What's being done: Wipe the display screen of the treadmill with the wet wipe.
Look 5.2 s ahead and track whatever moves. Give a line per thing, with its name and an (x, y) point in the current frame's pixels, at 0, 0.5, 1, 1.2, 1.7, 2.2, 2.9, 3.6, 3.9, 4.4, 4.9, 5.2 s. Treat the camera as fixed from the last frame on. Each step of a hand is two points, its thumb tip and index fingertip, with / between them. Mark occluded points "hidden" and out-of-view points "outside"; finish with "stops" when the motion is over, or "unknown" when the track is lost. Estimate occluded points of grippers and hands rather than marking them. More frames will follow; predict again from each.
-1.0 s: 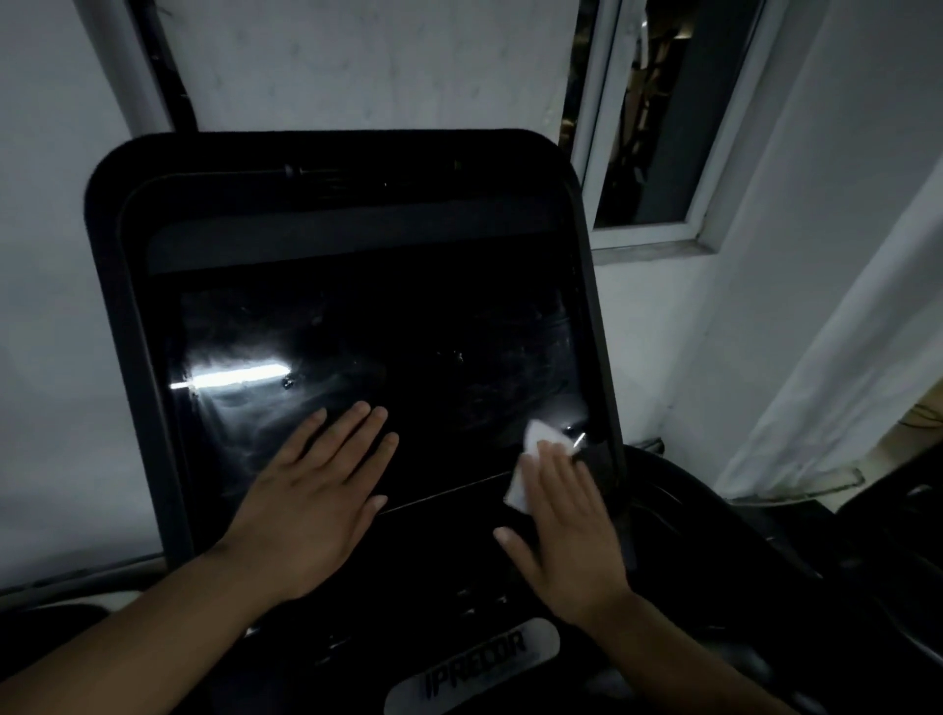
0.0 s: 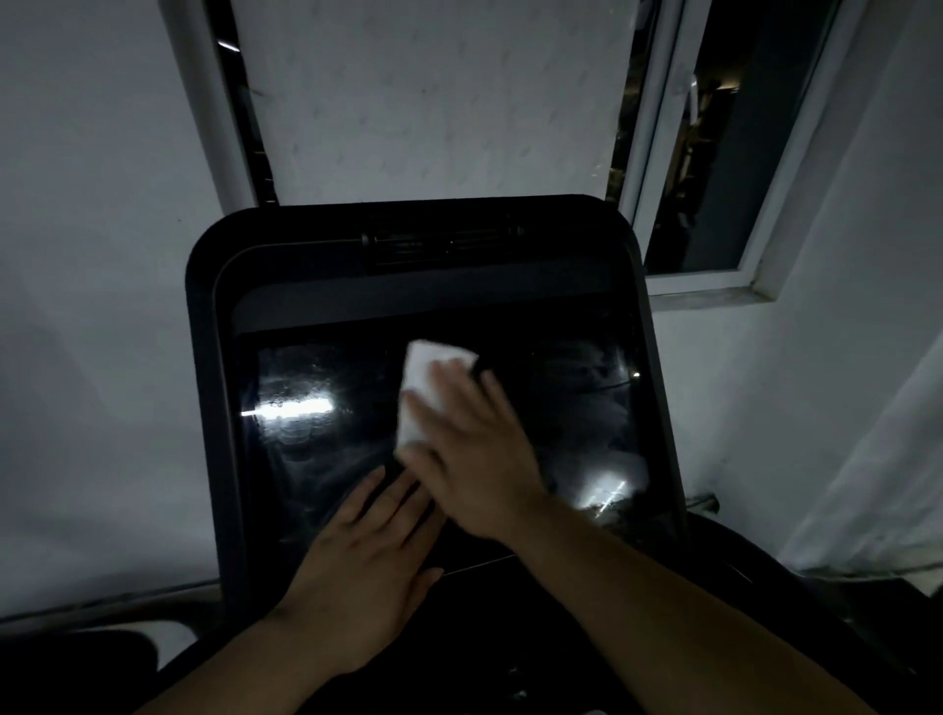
white wet wipe: (430, 391) (358, 368) (326, 337) (322, 382) (536, 341) (587, 346) (464, 397) (626, 423) (632, 439) (524, 551) (404, 610) (271, 687)
left hand: (436, 571)/(440, 500) (439, 573)/(439, 502) (444, 566)/(443, 487) (443, 566)/(445, 489) (435, 584)/(437, 508) (432, 583)/(434, 506) (434, 580)/(436, 500) (440, 570)/(436, 497) (441, 568)/(437, 496) (435, 561)/(438, 493) (403, 550)/(433, 485) (376, 544)/(417, 486)
right hand: (406, 442)/(417, 393) (327, 430)/(344, 373) (300, 397)/(318, 340) (310, 446)/(318, 378) (506, 379)/(532, 343) (564, 388)/(569, 345) (448, 457)/(450, 402) (622, 464)/(618, 422) (626, 481)/(622, 433) (527, 624)/(514, 553) (404, 695)/(402, 607) outside/(276, 636)

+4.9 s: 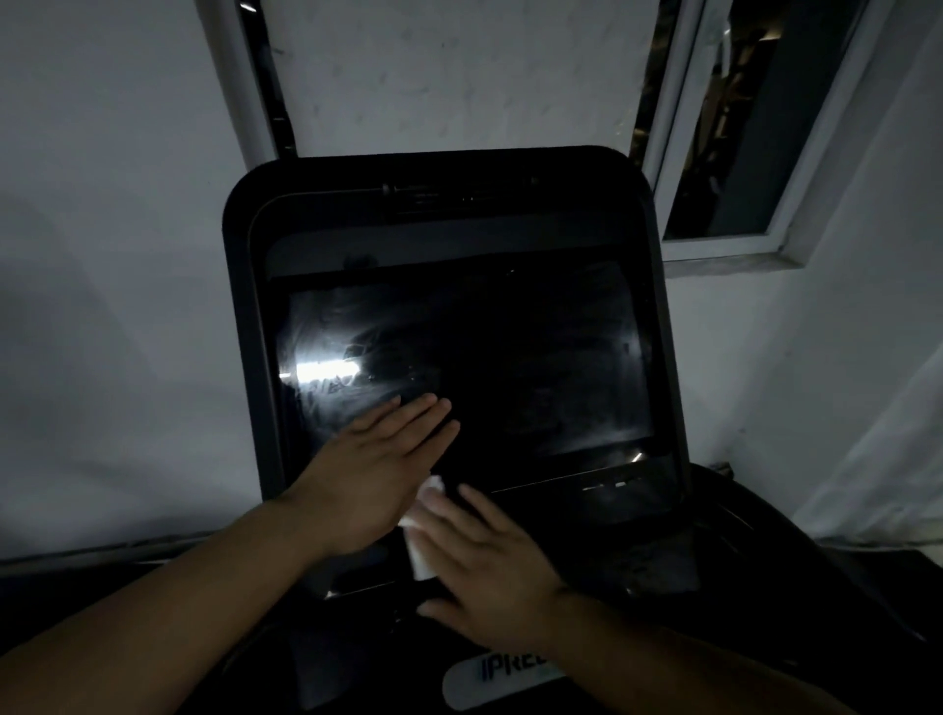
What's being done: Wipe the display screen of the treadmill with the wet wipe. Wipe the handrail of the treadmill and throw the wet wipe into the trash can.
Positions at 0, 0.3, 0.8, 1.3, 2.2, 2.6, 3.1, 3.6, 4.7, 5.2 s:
white wet wipe: (421, 526) (308, 581) (457, 408) (438, 476) (482, 489) (519, 492) outside hidden hidden hidden
left hand: (421, 474)/(448, 418) (397, 466)/(433, 417) (367, 467)/(399, 431) (412, 475)/(443, 440) (409, 487)/(430, 441) (469, 501)/(477, 431) outside/(747, 614) unknown
right hand: (421, 594)/(420, 524) (307, 614)/(311, 542) (443, 463)/(448, 405) (423, 528)/(437, 458) (496, 486)/(483, 462) (529, 487)/(517, 474) outside unknown

